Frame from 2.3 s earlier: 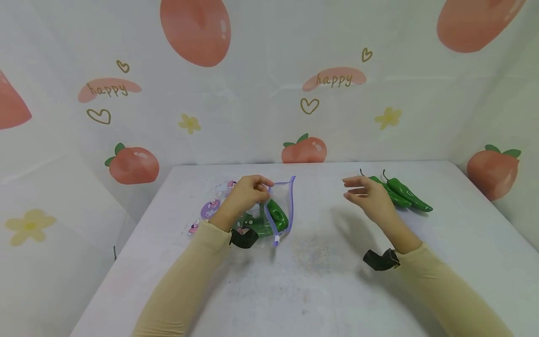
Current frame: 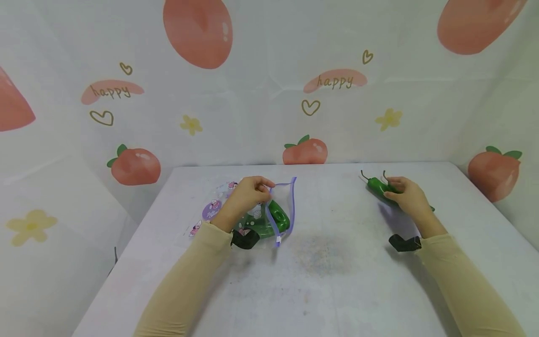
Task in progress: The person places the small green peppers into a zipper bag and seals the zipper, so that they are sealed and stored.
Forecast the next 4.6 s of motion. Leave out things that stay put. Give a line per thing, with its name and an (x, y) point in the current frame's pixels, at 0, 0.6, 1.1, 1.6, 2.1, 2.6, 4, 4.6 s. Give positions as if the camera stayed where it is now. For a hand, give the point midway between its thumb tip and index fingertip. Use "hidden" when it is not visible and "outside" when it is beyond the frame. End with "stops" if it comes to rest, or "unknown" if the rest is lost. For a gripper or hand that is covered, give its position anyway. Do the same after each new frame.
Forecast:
small green pepper: (384, 192) (384, 193) (383, 194) (383, 194) (382, 195) (381, 193) (363, 190) (351, 192)
right hand: (387, 186) (385, 189) (385, 193) (385, 194) (384, 194) (383, 194) (364, 191) (353, 195)

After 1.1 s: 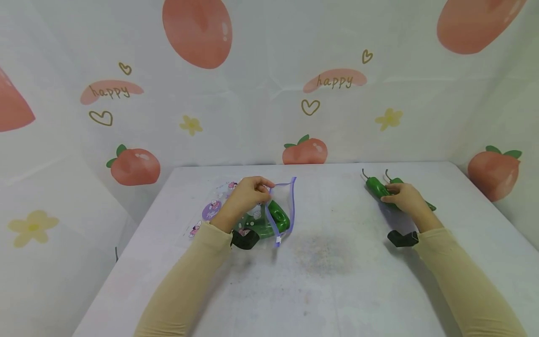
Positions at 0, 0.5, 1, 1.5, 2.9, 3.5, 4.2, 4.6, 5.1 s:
small green pepper: (383, 194) (383, 194) (382, 194) (381, 193) (363, 190) (351, 192) (341, 195) (335, 197) (326, 205)
right hand: (385, 192) (385, 193) (384, 194) (383, 193) (364, 191) (353, 195) (344, 199) (338, 202) (329, 210)

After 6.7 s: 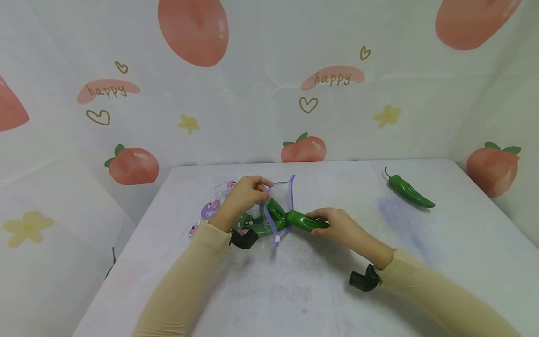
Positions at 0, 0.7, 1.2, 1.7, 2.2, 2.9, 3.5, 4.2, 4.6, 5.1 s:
small green pepper: (306, 222) (301, 222) (297, 221) (296, 223) (296, 222) (296, 221) (290, 221) (284, 222) (283, 222) (278, 223)
right hand: (308, 226) (302, 226) (299, 224) (301, 222) (303, 224) (306, 220) (301, 219) (299, 221) stops

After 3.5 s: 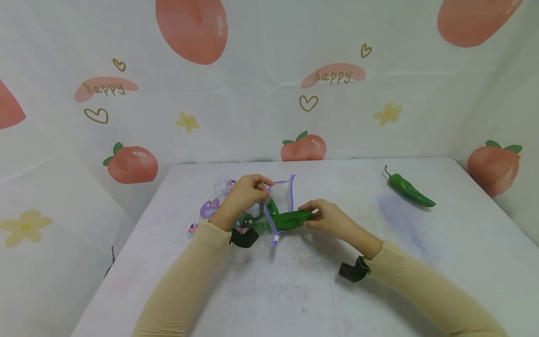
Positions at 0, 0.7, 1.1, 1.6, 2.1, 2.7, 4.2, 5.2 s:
small green pepper: (290, 220) (284, 221) (282, 221) (278, 222) (274, 223) (270, 224) (265, 226) (265, 225)
right hand: (301, 219) (299, 220) (298, 220) (295, 220) (291, 223) (287, 225) (283, 229) (290, 215)

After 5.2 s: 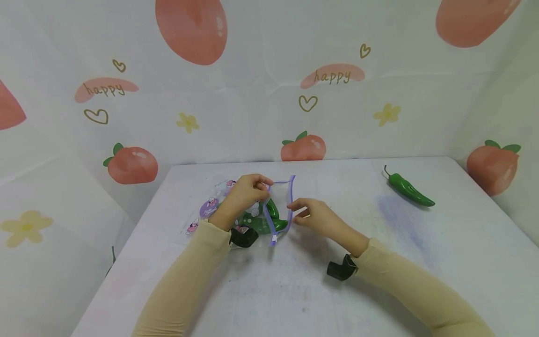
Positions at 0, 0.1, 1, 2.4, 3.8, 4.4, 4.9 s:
right hand: (289, 215) (291, 211) (335, 176) (392, 163) (419, 182) (414, 190) (415, 194)

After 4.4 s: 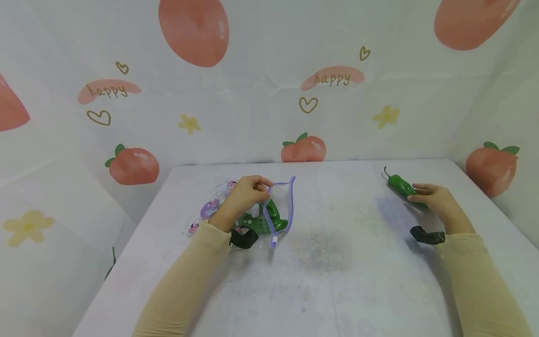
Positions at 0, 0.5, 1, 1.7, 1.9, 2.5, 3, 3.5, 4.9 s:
small green pepper: (408, 191) (407, 190) (405, 189) (399, 187) (395, 185) (386, 181) (376, 176) (366, 173) (341, 182)
right hand: (413, 191) (415, 195) (413, 195) (408, 193) (405, 192) (393, 186) (382, 181) (372, 179) (347, 187)

